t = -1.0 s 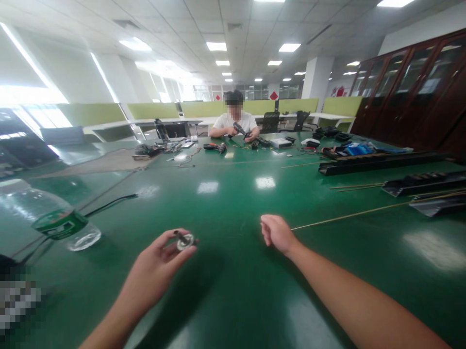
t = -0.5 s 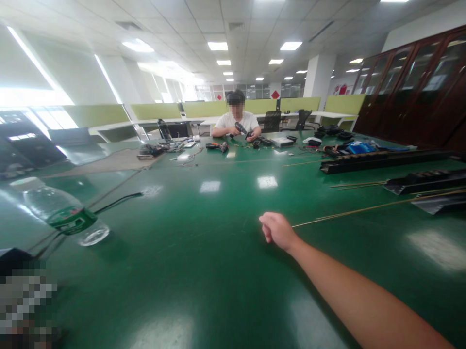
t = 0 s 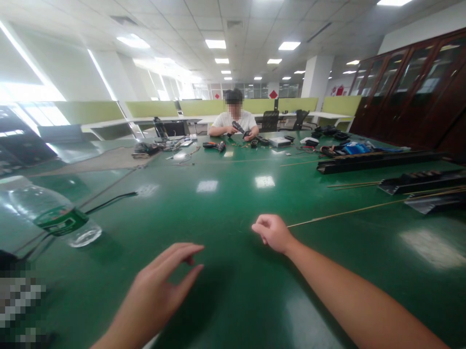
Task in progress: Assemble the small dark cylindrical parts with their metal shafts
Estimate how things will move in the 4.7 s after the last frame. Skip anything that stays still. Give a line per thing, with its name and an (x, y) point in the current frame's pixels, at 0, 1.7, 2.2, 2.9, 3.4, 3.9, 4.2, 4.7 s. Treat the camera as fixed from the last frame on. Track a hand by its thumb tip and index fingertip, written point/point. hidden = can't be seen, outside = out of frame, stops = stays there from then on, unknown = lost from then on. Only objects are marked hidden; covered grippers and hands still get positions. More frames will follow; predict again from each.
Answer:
dark cylindrical part with metal shaft: hidden hidden hidden (229, 230) (239, 236) stops
right hand: (252, 228)/(259, 234) (247, 241)/(248, 240) (247, 241)/(249, 241) (254, 236)/(250, 225) (252, 241)/(247, 227) (250, 243)/(245, 235) stops

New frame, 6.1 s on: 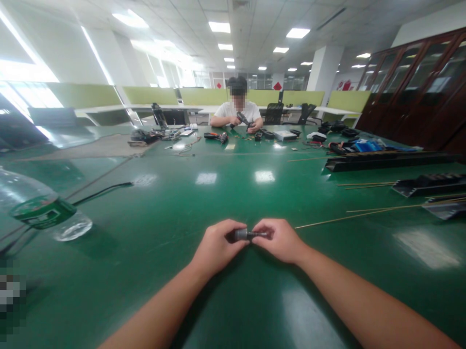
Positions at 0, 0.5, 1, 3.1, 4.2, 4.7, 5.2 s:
left hand: (246, 240)/(247, 231) (246, 239)/(247, 229) (242, 238)/(243, 227) (228, 260)/(237, 236) unknown

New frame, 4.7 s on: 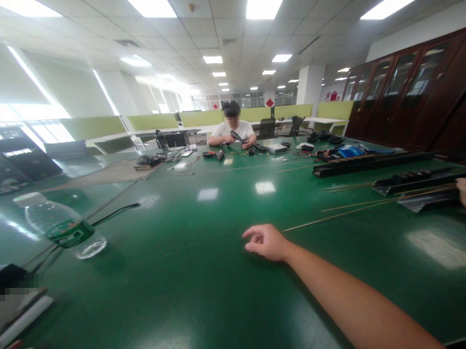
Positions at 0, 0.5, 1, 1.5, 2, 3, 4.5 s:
dark cylindrical part with metal shaft: hidden (151, 266) (230, 233) (235, 231) (243, 232) (241, 236) (240, 234)
right hand: (247, 249)/(243, 239) (247, 250)/(243, 240) (248, 247)/(243, 227) (248, 247)/(247, 232) (249, 244)/(248, 227) (248, 239)/(246, 237) (248, 239)/(247, 235)

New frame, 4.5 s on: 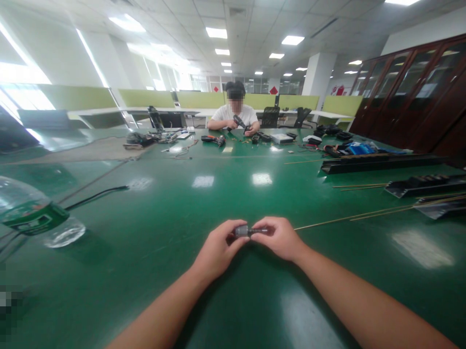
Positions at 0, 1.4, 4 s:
left hand: (245, 237)/(247, 225) (244, 235)/(245, 223) (219, 260)/(212, 232)
right hand: (253, 236)/(252, 232) (256, 231)/(256, 229) (262, 214)/(263, 226)

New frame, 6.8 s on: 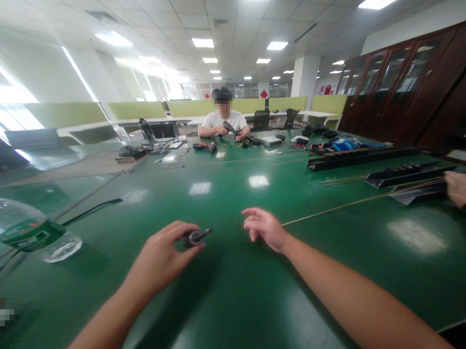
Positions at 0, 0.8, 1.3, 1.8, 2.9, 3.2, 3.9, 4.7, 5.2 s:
dark cylindrical part with metal shaft: (195, 238) (229, 236) (230, 236) (231, 237) (229, 236) (229, 236) (225, 233) (150, 250) hidden
left hand: (201, 246)/(199, 236) (232, 240)/(233, 231) (233, 241)/(234, 232) (235, 243)/(235, 232) (233, 240)/(233, 232) (233, 240)/(233, 231) (228, 238)/(229, 227) (159, 256)/(153, 247) unknown
right hand: (248, 225)/(244, 215) (245, 245)/(241, 231) (241, 239)/(237, 234) (240, 240)/(237, 236) (240, 240)/(239, 236) (240, 239)/(239, 236) (242, 235)/(243, 231) (244, 224)/(245, 222) (244, 225)/(245, 223)

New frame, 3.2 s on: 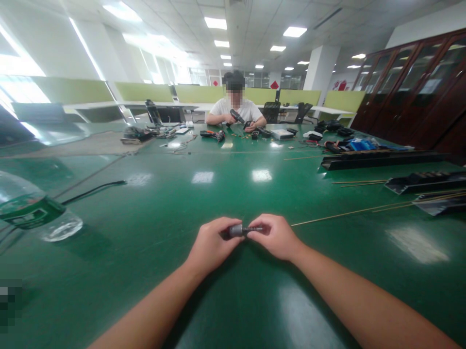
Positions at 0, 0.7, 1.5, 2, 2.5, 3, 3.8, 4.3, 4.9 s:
dark cylindrical part with metal shaft: (238, 231) (234, 227) (153, 239) hidden hidden hidden hidden hidden hidden
left hand: (242, 236)/(242, 226) (236, 232)/(237, 221) (162, 246)/(155, 235) unknown
right hand: (250, 235)/(249, 232) (252, 230)/(252, 227) (254, 219)/(255, 217) (254, 221)/(255, 218) (252, 227)/(253, 224) (248, 235)/(248, 230) (249, 236)/(249, 232) (249, 236)/(248, 233) (251, 235)/(249, 227)

